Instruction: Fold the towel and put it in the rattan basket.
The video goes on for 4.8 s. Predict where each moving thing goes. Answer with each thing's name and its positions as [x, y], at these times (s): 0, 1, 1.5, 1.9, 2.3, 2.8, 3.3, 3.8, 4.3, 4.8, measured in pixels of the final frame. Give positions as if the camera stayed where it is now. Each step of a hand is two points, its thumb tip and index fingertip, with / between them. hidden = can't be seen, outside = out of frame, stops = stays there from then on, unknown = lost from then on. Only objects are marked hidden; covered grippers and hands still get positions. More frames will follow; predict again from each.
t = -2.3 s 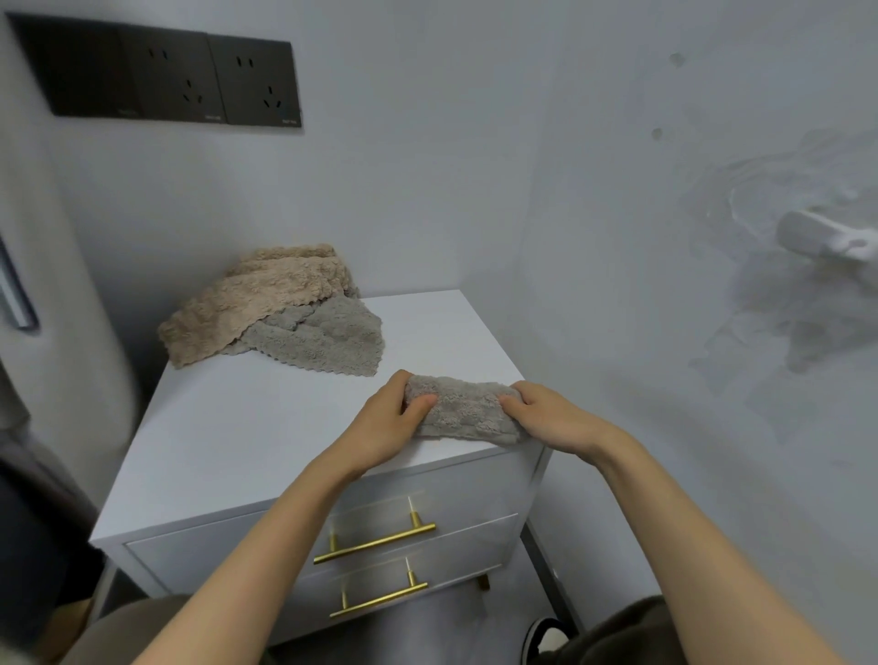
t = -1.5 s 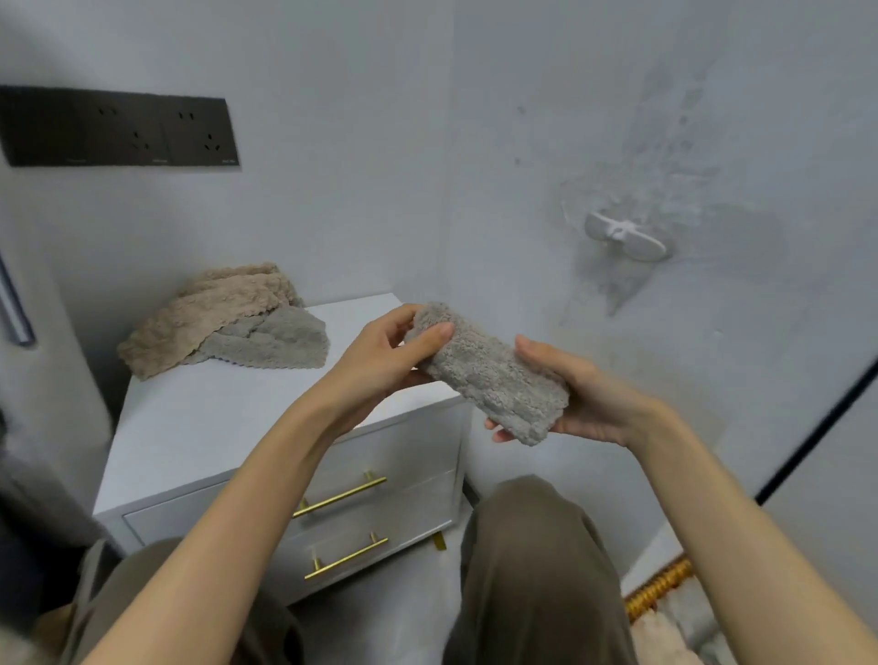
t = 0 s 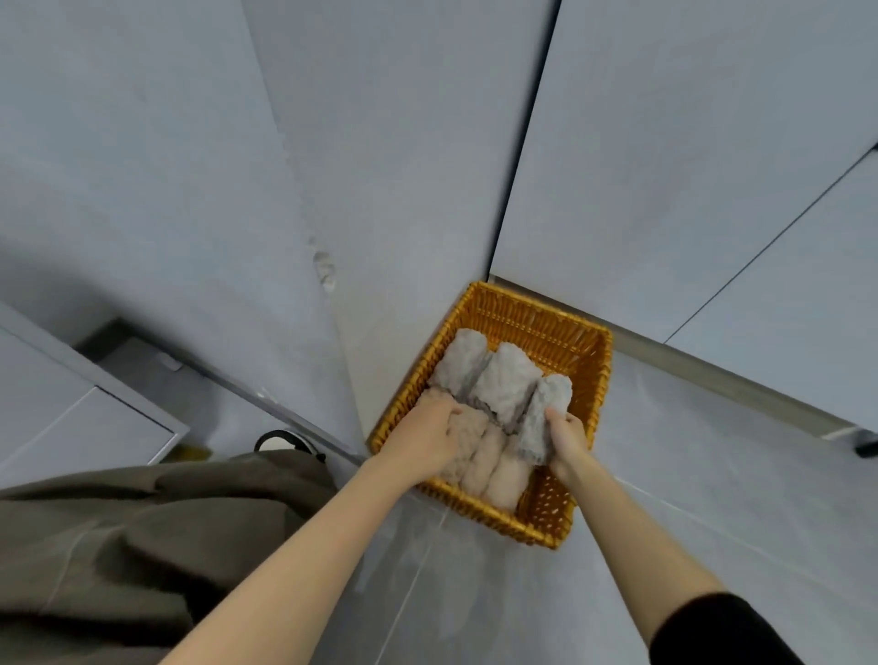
gray textured towel: [542, 415] [513, 397] [520, 383] [523, 386] [523, 386] [523, 386] [523, 386] [523, 386] [523, 386] hidden
left hand: [456, 425]/[465, 411] [456, 400]/[462, 387] [452, 388]/[459, 379] [448, 383]/[456, 371] [453, 384]/[462, 374] [453, 381]/[461, 369] [448, 376]/[457, 363] [417, 350]/[428, 335] outside unknown
right hand: [542, 411]/[538, 419] [516, 391]/[527, 390] [468, 396]/[480, 362] [481, 413]/[489, 366] [500, 414]/[509, 382] [496, 408]/[482, 371] [492, 406]/[474, 378] [470, 371]/[448, 357] outside outside

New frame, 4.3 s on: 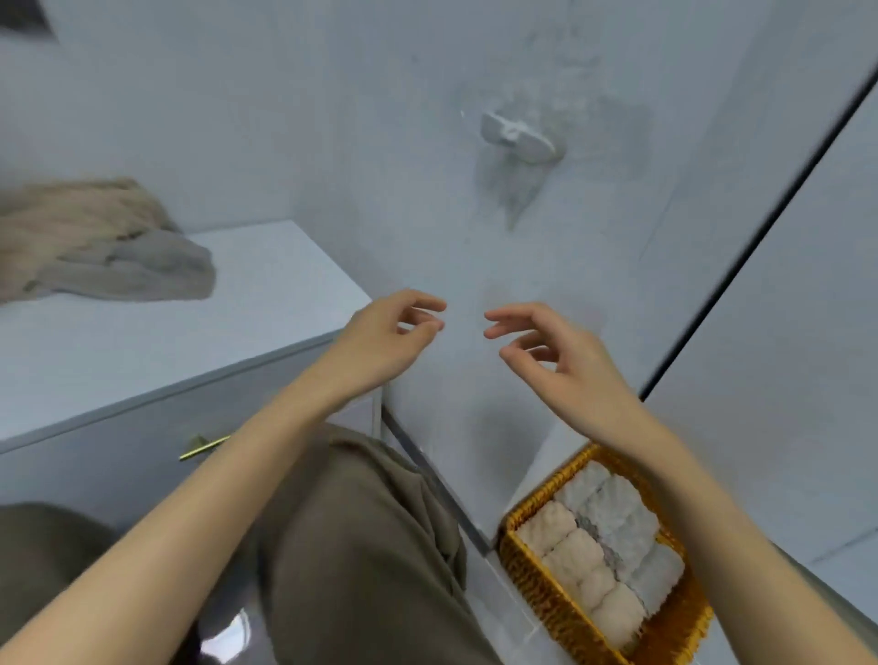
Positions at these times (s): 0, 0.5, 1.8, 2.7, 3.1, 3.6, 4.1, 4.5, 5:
gray textured towel: [137, 267] [137, 267] [218, 296] [222, 340] [221, 333] [214, 265] [240, 314] [235, 316] [236, 308]
left hand: [434, 322]/[449, 306] [99, 285]/[112, 263] [216, 316]/[198, 274] [103, 323]/[49, 328] [82, 306]/[69, 318] outside [115, 292]/[118, 274] [119, 313]/[72, 333] [90, 301]/[69, 322]
right hand: [505, 346]/[486, 317] [238, 276]/[213, 255] [310, 299]/[323, 300] [273, 292]/[301, 279] [296, 265]/[303, 277] [323, 197]/[315, 194] [300, 265]/[322, 248] [311, 287]/[345, 292] [320, 253]/[332, 263]

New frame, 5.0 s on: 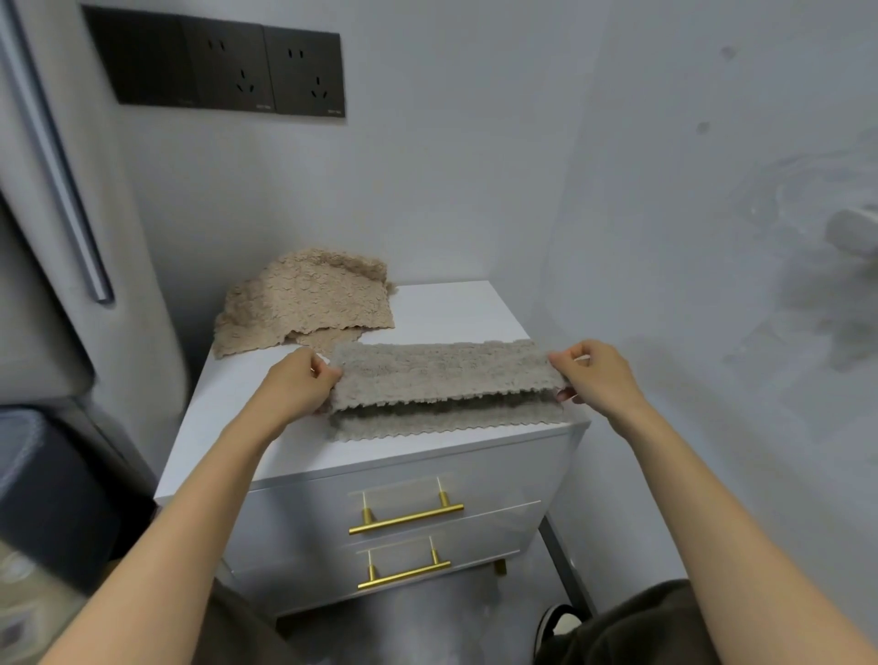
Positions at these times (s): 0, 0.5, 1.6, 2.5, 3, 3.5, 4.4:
gray textured towel: [444, 384] [446, 386] [464, 391] [454, 389] [443, 400] [459, 381] [469, 379]
left hand: [339, 364]/[322, 385] [347, 383]/[332, 391] [478, 391]/[485, 357] [411, 347]/[406, 336] [386, 360]/[376, 371] [431, 398]/[410, 397] [441, 468]/[452, 400]
right hand: [550, 352]/[560, 364] [548, 381]/[560, 391] [538, 353]/[544, 369] [515, 368]/[517, 356] [534, 381]/[523, 377] [480, 342]/[469, 328] [471, 478]/[470, 434]

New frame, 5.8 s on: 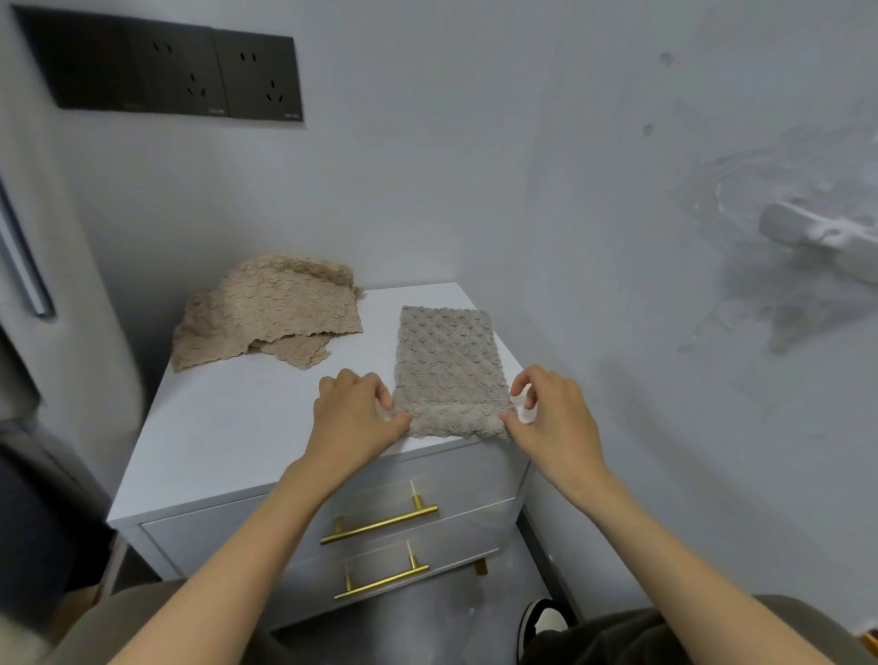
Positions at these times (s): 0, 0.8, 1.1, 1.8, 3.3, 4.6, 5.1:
left hand: [408, 409]/[391, 410] [404, 416]/[422, 401] [405, 392]/[411, 397] [408, 391]/[414, 381] [410, 374]/[400, 377] [405, 369]/[383, 391] [406, 360]/[412, 355]
right hand: [507, 412]/[512, 398] [497, 418]/[487, 411] [499, 392]/[500, 401] [488, 397]/[471, 390] [504, 379]/[510, 380] [488, 368]/[487, 378] [487, 359]/[494, 348]

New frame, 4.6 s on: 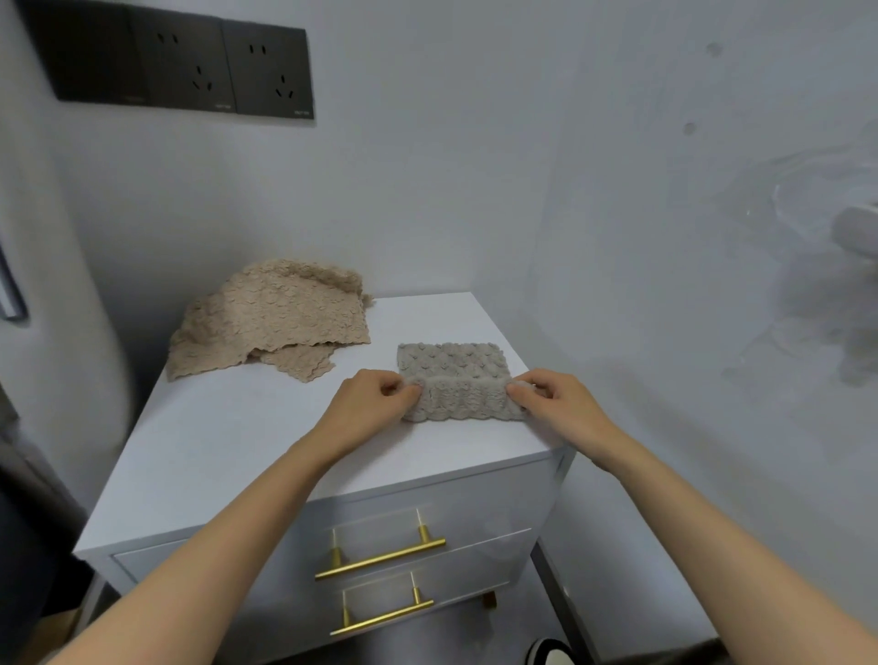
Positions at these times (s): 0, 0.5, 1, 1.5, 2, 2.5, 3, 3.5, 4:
gray textured towel: [458, 384] [464, 384] [458, 381] [463, 387] [461, 400] [478, 396] [658, 503] outside outside
left hand: [416, 384]/[391, 408] [417, 375]/[423, 370] [415, 402]/[441, 366] [414, 379]/[399, 396] [416, 378]/[400, 387] [434, 372]/[421, 400] [598, 398]/[594, 404] outside outside
right hand: [506, 386]/[504, 397] [505, 375]/[513, 364] [502, 404]/[477, 366] [506, 385]/[500, 385] [504, 385]/[526, 409] [525, 379]/[536, 389] [705, 512]/[662, 483] outside outside

